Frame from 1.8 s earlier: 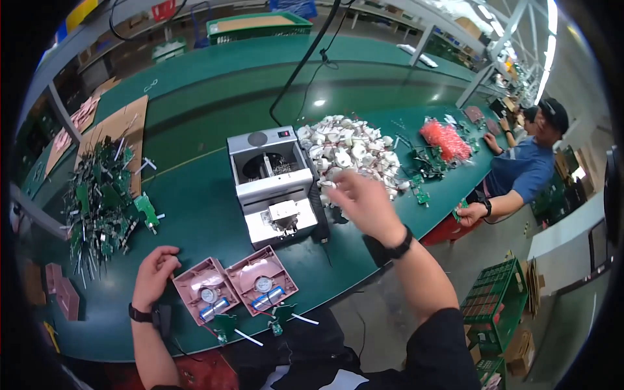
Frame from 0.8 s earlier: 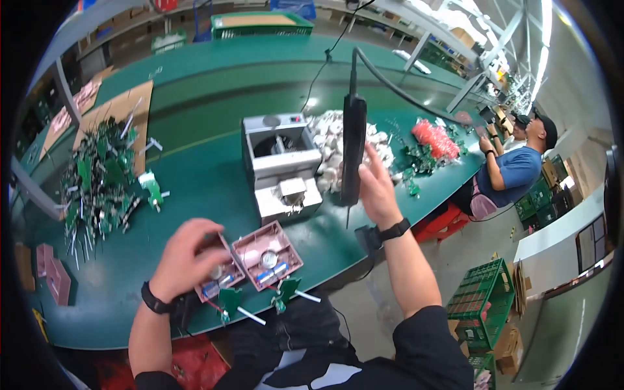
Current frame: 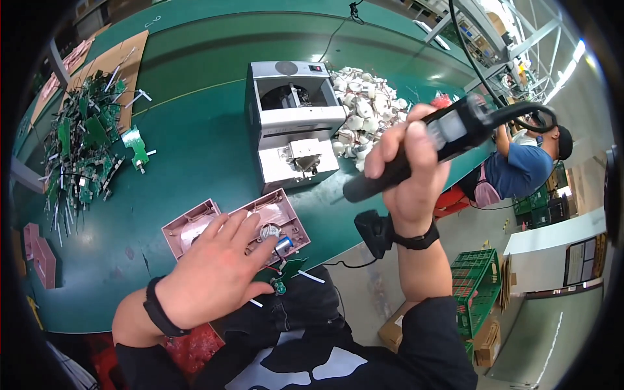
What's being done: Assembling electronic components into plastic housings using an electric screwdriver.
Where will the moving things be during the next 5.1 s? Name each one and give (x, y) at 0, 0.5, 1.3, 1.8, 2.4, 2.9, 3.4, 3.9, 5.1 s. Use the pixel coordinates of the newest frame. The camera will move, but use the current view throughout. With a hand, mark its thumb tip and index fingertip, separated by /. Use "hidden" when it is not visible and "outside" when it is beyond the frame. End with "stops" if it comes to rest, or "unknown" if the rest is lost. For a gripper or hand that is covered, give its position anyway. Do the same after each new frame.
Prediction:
black electric screwdriver: (419, 151) (388, 145) (355, 177) (345, 191) (389, 109) (295, 265) (268, 239) (312, 226) (355, 146)
pink housing with motor and board: (192, 230) (192, 230) (192, 230) (192, 230) (192, 230) (210, 241) (208, 246) (211, 253) (221, 253)
left hand: (264, 287)/(273, 237) (259, 276)/(273, 238) (257, 264)/(270, 241) (267, 261)/(271, 240) (234, 289)/(232, 217) (224, 272)/(212, 195) (201, 255)/(191, 216) (205, 257)/(192, 224) (219, 256)/(204, 225)
right hand: (410, 122)/(405, 109) (410, 105)/(383, 99) (299, 193)/(313, 155) (290, 202)/(310, 169) (403, 73)/(378, 69) (416, 324)/(338, 177) (266, 245)/(276, 183) (238, 254)/(257, 208) (413, 86)/(372, 84)

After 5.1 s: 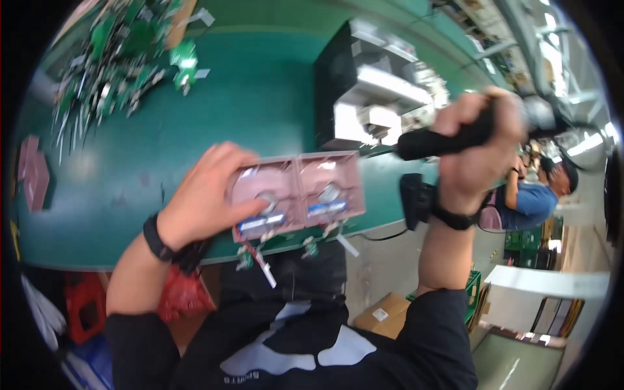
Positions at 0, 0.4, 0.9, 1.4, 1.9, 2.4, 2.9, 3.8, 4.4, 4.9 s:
black electric screwdriver: (473, 132) (359, 241) (396, 213) (277, 176) (276, 161) (275, 158) (498, 144) (188, 247) (315, 183) (457, 148)
pink housing with motor and board: (265, 198) (265, 200) (267, 200) (261, 210) (256, 219) (252, 228) (269, 197) (252, 204) (260, 203) (274, 197)
left hand: (258, 201)/(249, 163) (261, 200)/(254, 165) (265, 204)/(264, 162) (245, 199)/(247, 161) (247, 193)/(248, 153) (254, 199)/(256, 157) (263, 199)/(256, 161) (259, 164)/(266, 164) (254, 164)/(261, 161) (291, 225)/(276, 215)
right hand: (515, 106)/(483, 89) (457, 253)/(395, 141) (310, 235)/(334, 175) (241, 198)/(288, 146) (238, 176)/(273, 131) (231, 188)/(257, 126) (545, 132)/(519, 105) (253, 314)/(276, 133) (255, 198)/(286, 140) (441, 121)/(436, 122)

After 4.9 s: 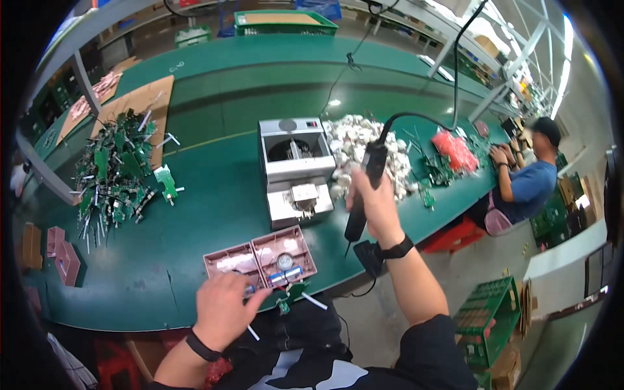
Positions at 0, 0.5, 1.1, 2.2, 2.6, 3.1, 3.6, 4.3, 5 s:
black electric screwdriver: (366, 192) (337, 196) (335, 200) (344, 199) (348, 213) (329, 220) stops
pink housing with motor and board: (233, 270) (233, 263) (200, 245) (204, 103) (201, 104) (195, 108) stops
pink housing with motor and board: (284, 257) (284, 256) (255, 251) (232, 97) (250, 89) (231, 99) stops
pink housing with blue battery: (56, 242) (56, 242) (56, 242) (56, 242) (56, 242) (56, 242) (57, 239) (79, 264) (203, 263)
pink housing with blue battery: (67, 264) (67, 264) (67, 264) (67, 264) (67, 264) (67, 264) (77, 260) (104, 289) (253, 258)
left hand: (259, 289)/(246, 283) (266, 272)/(255, 283) (220, 271)/(216, 278) (214, 102)/(205, 105) (243, 92)/(231, 102) (76, 249)/(77, 252) (66, 253)/(60, 242) (83, 277)/(81, 271) (238, 284)/(223, 262)
right hand: (361, 170)/(360, 172) (335, 187)/(341, 164) (331, 199)/(337, 175) (337, 205)/(343, 194) (345, 194)/(351, 185) (366, 200)/(368, 193) (292, 281)/(297, 280) (267, 290)/(269, 285) (286, 289)/(290, 260)

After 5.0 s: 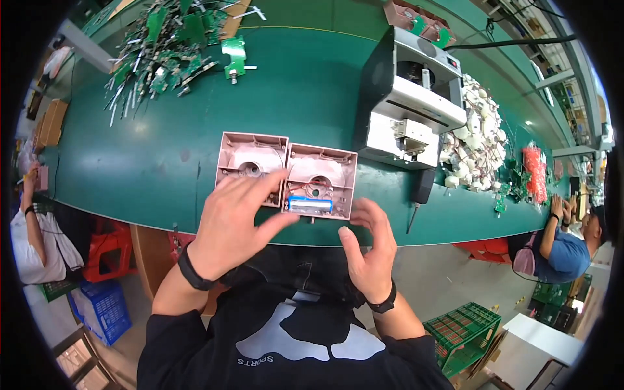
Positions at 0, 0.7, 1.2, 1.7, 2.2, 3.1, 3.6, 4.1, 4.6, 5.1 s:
pink housing with blue battery: (252, 166) (284, 202) (280, 197) stops
pink housing with blue battery: (320, 181) (352, 202) (348, 193) stops
green circuit board with wire: hidden hidden hidden hidden hidden (225, 22) (289, 41) (371, 207) (393, 219) (315, 189)
green circuit board with wire: (234, 57) (234, 57) (234, 57) (228, 67) (240, 49) (259, 89) stops
left hand: (287, 207)/(279, 174) (320, 246)/(326, 218) (224, 86)/(221, 68) (226, 83)/(238, 59) (237, 50)/(245, 43) (225, 23)/(240, 20) (276, 51)/(296, 46) (341, 218)/(355, 201) (315, 203)/(340, 183) (309, 269)/(312, 239)
right hand: (337, 231)/(359, 200) (385, 225)/(389, 211) (406, 202)/(398, 201) (381, 207)/(381, 207) (381, 208)/(381, 211) (398, 216)/(400, 212) (367, 174)/(382, 153) (347, 234)/(337, 202) (355, 257)/(355, 233) (350, 214)/(357, 199)

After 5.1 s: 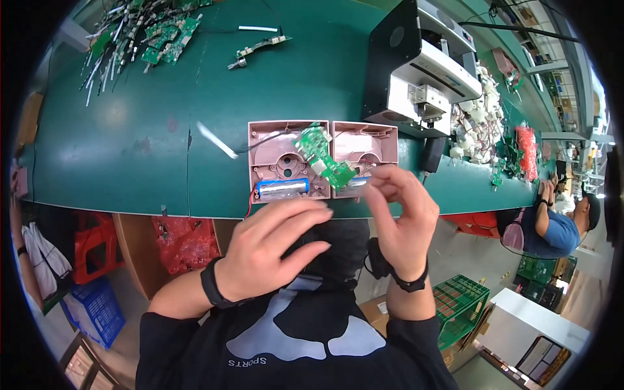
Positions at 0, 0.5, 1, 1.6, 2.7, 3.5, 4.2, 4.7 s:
pink housing with blue battery: (286, 163) (286, 163) (288, 160) (192, 113) (180, 92) (250, 144) (213, 223) (264, 162)
green circuit board with wire: (324, 158) (336, 152) (369, 305) (328, 311) (276, 301) (322, 261) (270, 313) (263, 224)
left hand: (321, 248)/(325, 215) (218, 205)/(208, 188) (257, 207)/(250, 113) (202, 179)/(138, 88) (192, 164)/(88, 82) (241, 228)/(143, 98) (221, 279)/(88, 108) (247, 207)/(219, 113)
right hand: (363, 185)/(371, 168) (346, 175)/(351, 154) (389, 291)/(377, 277) (353, 288)/(353, 284) (299, 287)/(295, 281) (312, 253)/(316, 234) (281, 233)/(296, 180) (271, 217)/(262, 221)

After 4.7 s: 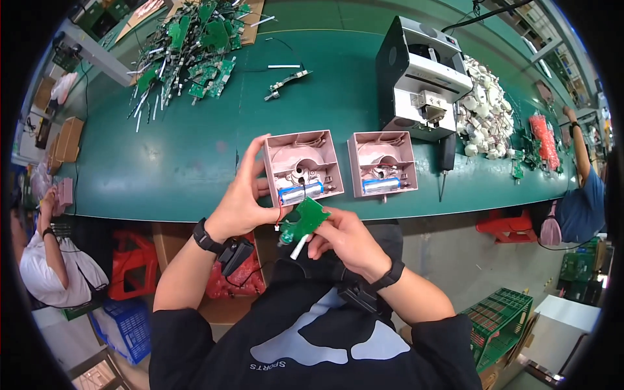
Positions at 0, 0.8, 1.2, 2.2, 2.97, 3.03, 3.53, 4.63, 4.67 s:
pink housing with blue battery: (303, 168) (308, 165) (320, 143) (336, 138) stops
pink housing with blue battery: (382, 164) (382, 164) (382, 164) (382, 164) (382, 164) (382, 164) (387, 163) (416, 162) (417, 163)
green circuit board with wire: (304, 220) (303, 218) (312, 200) (318, 201) (318, 201) (318, 201) hidden hidden hidden
green circuit board with wire: (288, 83) (288, 83) (288, 83) (290, 64) (419, 277) (424, 286) (421, 302) (411, 251) (412, 249)
left hand: (290, 209)/(264, 133) (289, 204)/(306, 183) (296, 190)/(313, 167) (279, 77)/(283, 68) (392, 279)/(407, 270) (396, 287)/(409, 277) (370, 189)/(401, 134) (379, 204)/(425, 165) (379, 206)/(424, 171)
right hand: (311, 220)/(304, 225) (313, 221)/(314, 231) (312, 226)/(318, 221) (390, 235)/(395, 222) (415, 283)/(425, 259) (418, 288)/(427, 266) (423, 310)/(428, 282) (418, 252)/(421, 234) (418, 249)/(421, 231)

